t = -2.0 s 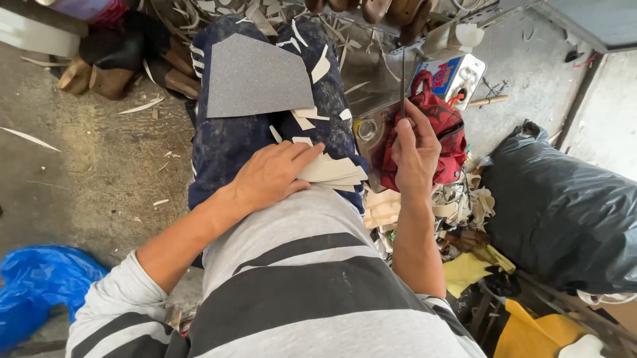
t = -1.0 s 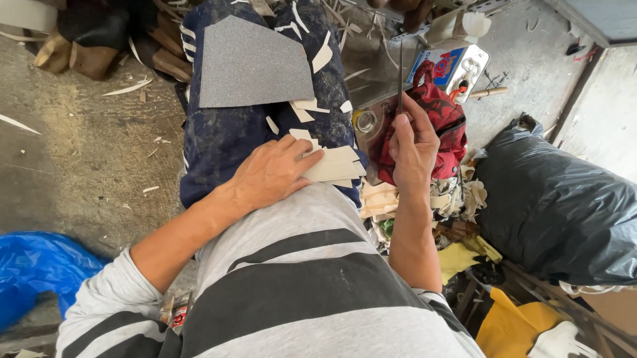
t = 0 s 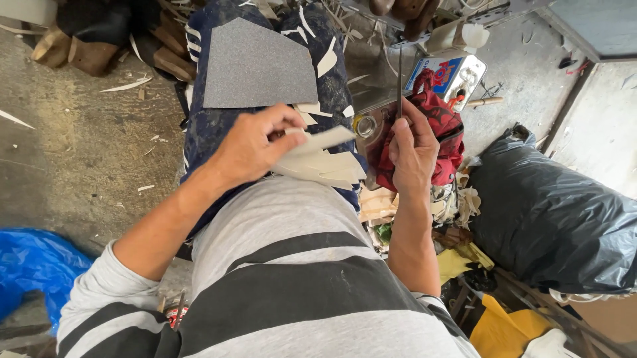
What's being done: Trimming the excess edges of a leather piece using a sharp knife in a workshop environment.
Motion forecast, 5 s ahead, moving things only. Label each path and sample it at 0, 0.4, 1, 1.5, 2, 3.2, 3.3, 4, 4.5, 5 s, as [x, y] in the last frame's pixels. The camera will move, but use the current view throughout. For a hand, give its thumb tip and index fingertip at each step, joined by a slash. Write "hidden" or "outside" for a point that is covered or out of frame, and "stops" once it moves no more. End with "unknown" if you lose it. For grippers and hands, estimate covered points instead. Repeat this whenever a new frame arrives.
steel skiving knife: [400, 92] [362, 87] [307, 84] [290, 50] [313, 86] [289, 69] [293, 70] [286, 68] [275, 61] [295, 53]
cream leather piece with tab: [311, 142] [244, 76] [241, 70] [239, 68] [245, 51] [248, 49] [253, 55] [259, 62] stops
left hand: [303, 142]/[302, 129] [293, 115]/[285, 85] [288, 100]/[284, 67] [286, 99]/[283, 68] [278, 101]/[282, 75] [275, 103]/[279, 76] [275, 103]/[280, 77] [272, 99]/[280, 73] [276, 98]/[279, 76] [268, 101]/[283, 69]
right hand: [402, 122]/[402, 104] [363, 115]/[372, 91] [316, 109]/[321, 89] [302, 76]/[305, 53] [327, 109]/[329, 86] [306, 88]/[299, 71] [310, 90]/[304, 71] [302, 89]/[299, 69] [292, 85]/[290, 61] [310, 79]/[312, 54]

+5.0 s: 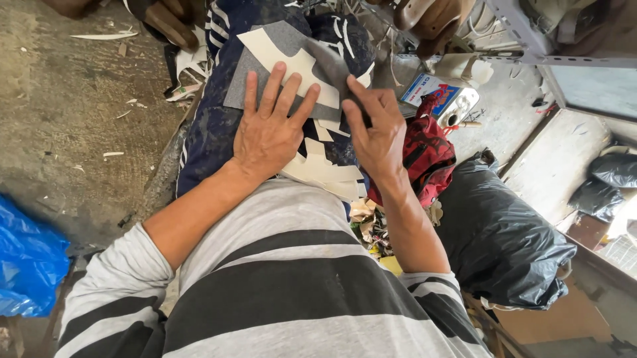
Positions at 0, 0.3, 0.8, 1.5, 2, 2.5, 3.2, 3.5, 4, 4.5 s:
steel skiving knife: [336, 74] [328, 86] [312, 42] [335, 98] [318, 86] [326, 94] [326, 93] [322, 87] [306, 74] [324, 67]
cream leather piece with tab: [292, 71] [291, 69] [290, 69] [294, 73] [291, 67] [309, 82] [315, 83] [313, 79] [312, 81] [299, 91]
left hand: [292, 111]/[318, 86] [297, 106]/[316, 90] [303, 106]/[315, 89] [286, 108]/[304, 89] [288, 111]/[305, 86] [305, 125]/[316, 104] [302, 124]/[326, 105] [304, 122]/[325, 103] [307, 121]/[318, 104] [298, 115]/[316, 96]
right hand: [346, 104]/[353, 80] [338, 115]/[344, 93] [325, 74]/[334, 49] [348, 122]/[352, 101] [332, 108]/[331, 88] [340, 116]/[340, 97] [341, 119]/[340, 98] [334, 113]/[335, 94] [319, 99]/[323, 76] [339, 98]/[340, 73]

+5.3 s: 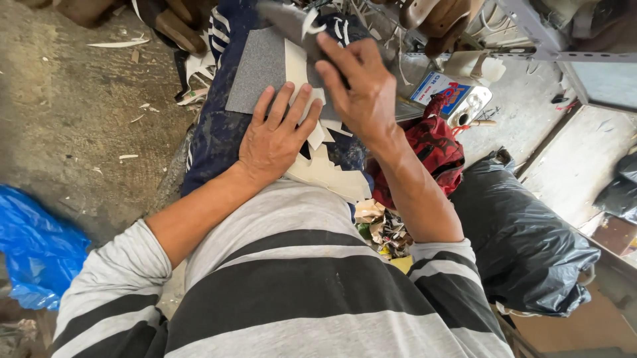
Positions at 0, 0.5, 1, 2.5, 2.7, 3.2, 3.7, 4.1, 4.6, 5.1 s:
steel skiving knife: [304, 32] [420, 115] [455, 125] [374, 110] [373, 104] [339, 102] [359, 58] [346, 111] [344, 112] [318, 91]
cream leather piece with tab: [302, 92] outside hidden hidden hidden hidden hidden hidden hidden hidden
cream leather piece with tab: [320, 170] [320, 170] [320, 170] [271, 80] [270, 82] [272, 84] [274, 67] [283, 59] stops
left hand: [302, 120]/[318, 104] [435, 9]/outside unknown
right hand: [327, 67]/[327, 43] [425, 130]/[421, 112] [457, 144]/[450, 131] [372, 139]/[379, 121] [375, 134]/[383, 114] [346, 130]/[349, 112] [362, 93]/[371, 71] [357, 138]/[364, 116] [355, 136]/[359, 117] [332, 118]/[334, 98]

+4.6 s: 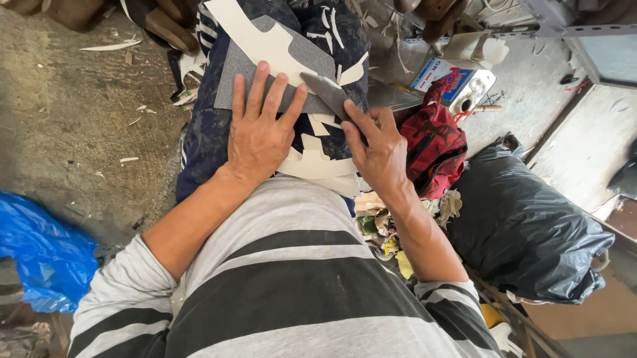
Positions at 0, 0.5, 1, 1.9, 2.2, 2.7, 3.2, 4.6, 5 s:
steel skiving knife: [333, 98] [304, 77] [310, 78] [297, 67] [344, 40] [316, 73] [338, 43] [310, 83] [304, 83]
cream leather piece with tab: [268, 49] [265, 46] [273, 60] [282, 68] [280, 66] [279, 63] [280, 67] [291, 78] [291, 76]
left hand: [286, 106]/[304, 86] [290, 110]/[304, 90] [291, 111]/[301, 87] [294, 111]/[303, 88] [284, 102]/[306, 79] [292, 105]/[309, 80] [279, 97]/[304, 76] [295, 118]/[304, 94] [290, 117]/[303, 96]
right hand: [346, 123]/[350, 102] [321, 105]/[321, 83] [326, 105]/[323, 85] [312, 92]/[314, 68] [350, 76]/[358, 49] [329, 104]/[329, 83] [345, 80]/[353, 54] [330, 105]/[325, 85] [322, 103]/[318, 82]

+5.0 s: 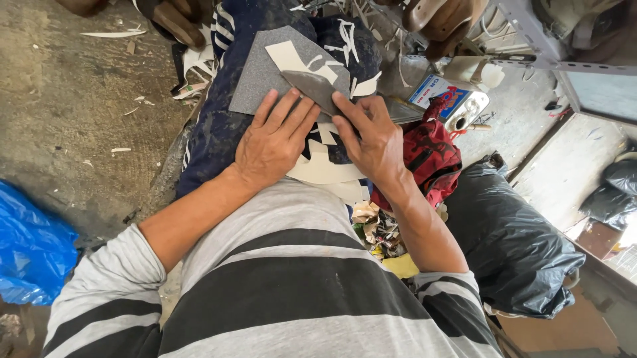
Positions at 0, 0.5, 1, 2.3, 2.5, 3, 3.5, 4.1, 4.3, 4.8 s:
steel skiving knife: [320, 92] [306, 78] [299, 73] [305, 72] [300, 71] [457, 87] [456, 117] [445, 129] [440, 130] [380, 121]
cream leather piece with tab: [307, 84] [307, 79] [305, 79] [297, 98] [301, 110] [362, 47] hidden hidden hidden hidden
cream leather piece with tab: [320, 167] [320, 167] [320, 167] [320, 167] [320, 167] [320, 167] [320, 167] [325, 167] [322, 151] [279, 89]
left hand: [303, 124]/[317, 105] [304, 125]/[317, 106] [304, 124]/[313, 109] [300, 116]/[314, 100] [299, 120]/[314, 103] [355, 65]/[383, 35] outside [322, 181]/[325, 160] [315, 161]/[319, 144] [325, 129]/[328, 96]
right hand: [337, 114]/[334, 93] [321, 105]/[320, 83] [314, 100]/[314, 76] [321, 98]/[320, 76] [314, 86]/[317, 64] [453, 114]/[456, 95] [449, 141]/[452, 127] [435, 155]/[443, 138] [428, 159]/[437, 141] [376, 150]/[389, 129]

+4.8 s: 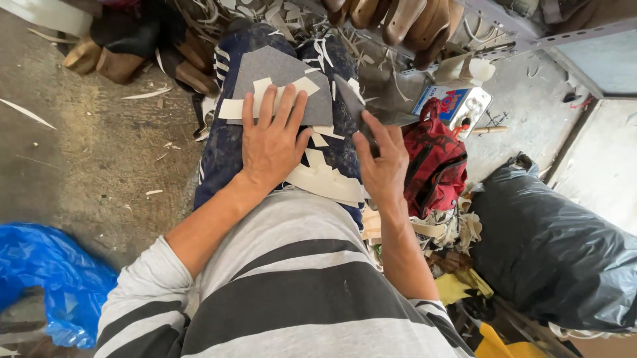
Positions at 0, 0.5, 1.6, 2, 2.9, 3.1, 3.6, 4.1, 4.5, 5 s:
steel skiving knife: [356, 108] [325, 106] [324, 112] [319, 109] [311, 99] [301, 94] [301, 95] [303, 96] [292, 85] [307, 95]
cream leather piece with tab: [268, 101] [267, 102] [270, 76] [268, 76] [275, 86] [276, 86] [282, 95] [288, 96] [286, 95] [280, 96]
left hand: [310, 126]/[305, 94] [300, 120]/[304, 91] [292, 123]/[303, 98] [290, 118]/[296, 99] [290, 120]/[298, 99] [287, 120]/[297, 100] [291, 123]/[297, 100] [289, 126]/[297, 105] [289, 125]/[296, 104] [286, 122]/[299, 99]
right hand: [358, 135]/[367, 115] [333, 130]/[334, 114] [336, 135]/[337, 117] [330, 132]/[333, 114] [325, 119]/[322, 102] [316, 114]/[313, 97] [315, 116]/[313, 99] [314, 116]/[313, 99] [303, 106]/[303, 87] [321, 117]/[321, 99]

